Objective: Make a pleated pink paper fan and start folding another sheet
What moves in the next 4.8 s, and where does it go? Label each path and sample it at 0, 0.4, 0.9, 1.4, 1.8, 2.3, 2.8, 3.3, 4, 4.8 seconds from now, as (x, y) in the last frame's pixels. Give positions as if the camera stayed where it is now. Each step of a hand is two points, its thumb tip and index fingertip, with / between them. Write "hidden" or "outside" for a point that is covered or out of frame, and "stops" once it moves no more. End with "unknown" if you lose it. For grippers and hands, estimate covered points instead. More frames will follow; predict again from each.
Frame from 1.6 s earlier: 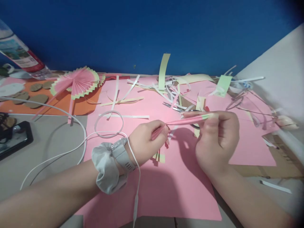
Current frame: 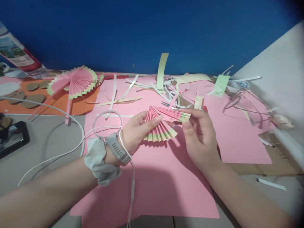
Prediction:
pleated pink paper fan with green edge: (161, 124) (160, 123) (158, 126) (159, 124) (159, 126) (157, 124) (156, 123) (153, 122) (153, 121) (150, 123)
left hand: (164, 116)/(168, 119) (161, 113)/(164, 117) (161, 114)/(166, 120) (169, 121)/(172, 130) (171, 124)/(173, 136) (168, 120)/(171, 131) (166, 118)/(168, 127) (164, 115)/(166, 125) (163, 116)/(162, 123) (155, 112)/(156, 118)
right hand: (181, 123)/(181, 110) (181, 122)/(171, 117) (176, 122)/(171, 116) (175, 123)/(169, 118) (179, 120)/(174, 115) (174, 124)/(166, 120) (175, 124)/(162, 116) (172, 128)/(160, 117) (171, 128)/(159, 120) (159, 135)/(154, 122)

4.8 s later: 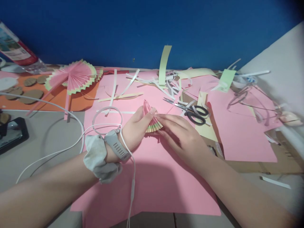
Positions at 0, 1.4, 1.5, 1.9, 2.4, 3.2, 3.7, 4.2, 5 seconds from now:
pleated pink paper fan with green edge: (152, 120) (158, 124) (159, 123) (159, 114) (157, 116) (157, 117) (157, 117) (160, 117) (164, 127)
left hand: (157, 108)/(157, 115) (157, 109)/(166, 114) (158, 110)/(166, 114) (167, 113)/(168, 111) (170, 116)/(167, 121) (170, 117)/(168, 120) (171, 115)/(166, 119) (179, 125)/(175, 120) (175, 136)/(169, 122)
right hand: (161, 132)/(155, 118) (154, 136)/(159, 126) (159, 134)/(159, 124) (166, 130)/(165, 117) (166, 130)/(166, 126) (161, 134)/(167, 130) (166, 131)/(165, 125) (174, 128)/(172, 124) (182, 132)/(178, 129)

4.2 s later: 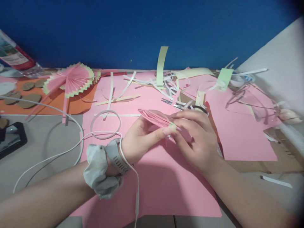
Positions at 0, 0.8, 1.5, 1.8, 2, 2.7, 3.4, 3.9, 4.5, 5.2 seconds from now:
pleated pink paper fan with green edge: (157, 119) (161, 128) (171, 132) (172, 136) (173, 137) (173, 122) (176, 132) (169, 128) (165, 125) (169, 130)
left hand: (176, 127)/(172, 122) (171, 137)/(165, 124) (169, 138)/(168, 131) (172, 143)/(169, 134) (173, 142)/(169, 136) (167, 117)/(160, 132) (169, 121)/(159, 132) (163, 113)/(156, 125) (161, 112)/(154, 121) (169, 135)/(170, 124)
right hand: (171, 129)/(169, 125) (178, 133)/(174, 131) (181, 137)/(180, 123) (182, 137)/(177, 131) (182, 137)/(181, 132) (182, 148)/(176, 113) (184, 152)/(185, 118) (160, 150)/(170, 119) (162, 135)/(168, 115) (177, 135)/(180, 122)

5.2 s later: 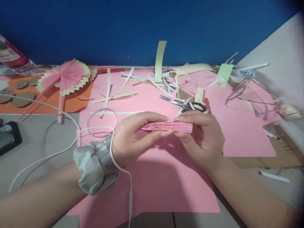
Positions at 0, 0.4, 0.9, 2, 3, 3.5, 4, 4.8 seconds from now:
pleated pink paper fan with green edge: (167, 127) (166, 126) (169, 120) (170, 127) (165, 130) (175, 128) (165, 115) (158, 115)
left hand: (168, 132)/(169, 120) (165, 130)/(167, 126) (164, 126)/(165, 124) (158, 120)/(149, 136) (151, 106)/(160, 122) (166, 123)/(169, 118) (149, 105)/(159, 107) (145, 104)/(153, 106)
right hand: (175, 131)/(179, 118) (176, 127)/(175, 121) (178, 121)/(178, 115) (157, 143)/(172, 103) (163, 132)/(163, 124) (165, 133)/(173, 112) (175, 117)/(187, 96) (173, 116)/(171, 112)

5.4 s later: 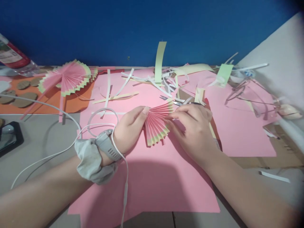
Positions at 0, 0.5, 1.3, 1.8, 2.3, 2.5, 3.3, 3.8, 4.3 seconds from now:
pleated pink paper fan with green edge: (158, 122) (161, 124) (164, 126) stops
left hand: (151, 108)/(157, 116) (159, 113)/(166, 121) (161, 115)/(171, 127) (161, 116)/(174, 124) (163, 117)/(175, 124) (163, 118)/(175, 125) (159, 110)/(177, 127) (159, 116)/(185, 129) (161, 115)/(180, 125)
right hand: (169, 118)/(168, 119) (167, 120)/(164, 119) (168, 122)/(165, 123) (167, 122)/(163, 122) (166, 122)/(163, 122) stops

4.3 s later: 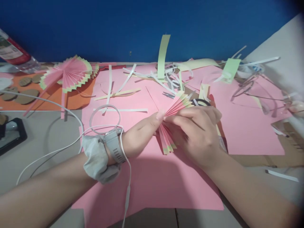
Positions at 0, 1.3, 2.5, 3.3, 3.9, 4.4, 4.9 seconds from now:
pleated pink paper fan with green edge: (168, 123) (161, 132) (156, 129) (155, 129) stops
left hand: (165, 111)/(185, 122) (160, 122)/(159, 122) (145, 121)/(143, 125) (146, 119)/(145, 123) (149, 119)/(146, 124) (145, 118)/(140, 124) (144, 118)/(139, 123)
right hand: (170, 122)/(165, 120) (163, 122)/(161, 124) stops

